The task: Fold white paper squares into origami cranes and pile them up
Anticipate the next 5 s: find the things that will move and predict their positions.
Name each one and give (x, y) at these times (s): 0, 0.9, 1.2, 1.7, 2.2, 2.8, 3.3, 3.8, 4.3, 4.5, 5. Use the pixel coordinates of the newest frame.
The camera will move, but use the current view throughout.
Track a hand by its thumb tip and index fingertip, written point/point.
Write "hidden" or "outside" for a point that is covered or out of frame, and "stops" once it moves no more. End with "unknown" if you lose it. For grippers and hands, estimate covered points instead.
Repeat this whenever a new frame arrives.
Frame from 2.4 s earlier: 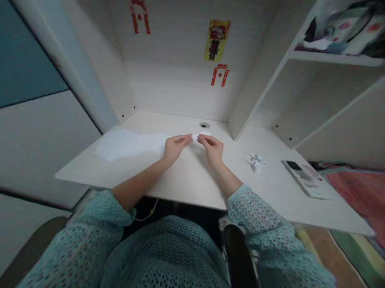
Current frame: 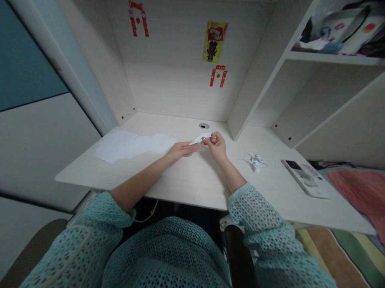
white origami paper: (199, 138) (201, 139) (203, 141) (214, 136) (193, 149) (187, 144) (186, 146) (183, 144) (185, 143) (189, 141) (190, 139)
left hand: (196, 148)/(199, 144) (193, 144)/(196, 147) (195, 147)/(197, 149) (193, 146)/(195, 151) (194, 146)/(193, 146) (192, 142)/(191, 147) (188, 139)/(188, 142) (183, 136)/(184, 140) (174, 130)/(176, 133) (185, 136)/(187, 135) (190, 143)/(191, 140)
right hand: (204, 138)/(212, 139) (199, 138)/(197, 139) (200, 138)/(198, 142) (211, 133)/(208, 137) (189, 149)/(194, 153) (186, 150)/(187, 156) (185, 151)/(186, 158) (184, 151)/(185, 158) (186, 149)/(187, 156) (192, 142)/(188, 151) (193, 143)/(191, 146)

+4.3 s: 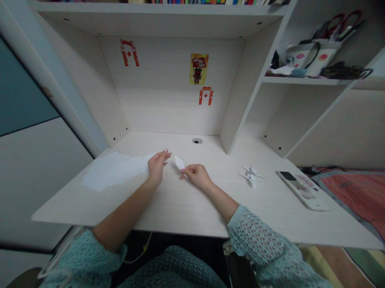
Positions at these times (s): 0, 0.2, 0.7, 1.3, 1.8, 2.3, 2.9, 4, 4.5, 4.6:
white origami paper: (179, 163) (184, 161) (184, 159) (185, 159) (182, 158) (185, 161) (186, 162) (188, 162) (186, 166) (185, 166)
left hand: (168, 151)/(169, 153) (179, 157)/(181, 154) (185, 164)/(185, 160) (185, 163)/(184, 159) (187, 165)/(185, 157) (188, 166)/(189, 158) (188, 166)/(188, 160) (186, 166)/(184, 166) stops
right hand: (181, 170)/(182, 176) (186, 162)/(183, 171) (187, 163)/(186, 165) (189, 162)/(188, 160) (189, 164)/(187, 162) (189, 163)/(189, 162) (187, 163)/(188, 164) (188, 164)/(190, 163) (188, 163)/(187, 161) (188, 163)/(187, 161)

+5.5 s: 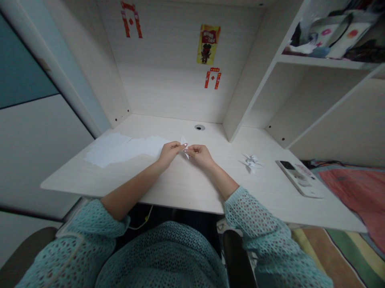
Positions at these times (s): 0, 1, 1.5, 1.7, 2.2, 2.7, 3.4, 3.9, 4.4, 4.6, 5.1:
left hand: (188, 145)/(184, 151) (181, 140)/(182, 145) (184, 141)/(183, 145) (184, 142)/(183, 146) (187, 143)/(187, 147) stops
right hand: (184, 151)/(186, 153) (185, 149)/(182, 149) (185, 152)/(183, 146) (185, 152)/(182, 147) (186, 151)/(185, 148) (186, 150)/(186, 151) (186, 149)/(186, 151) (186, 150)/(186, 150) (186, 147)/(185, 147) stops

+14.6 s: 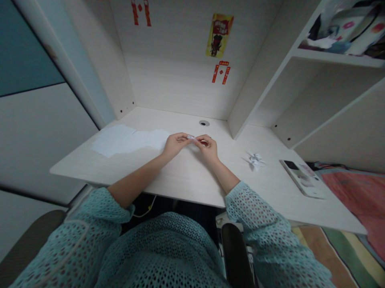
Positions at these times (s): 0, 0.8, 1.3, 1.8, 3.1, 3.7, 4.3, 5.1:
left hand: (194, 141)/(193, 138) (193, 141)/(190, 139) (192, 140)/(189, 141) (192, 142)/(189, 145) stops

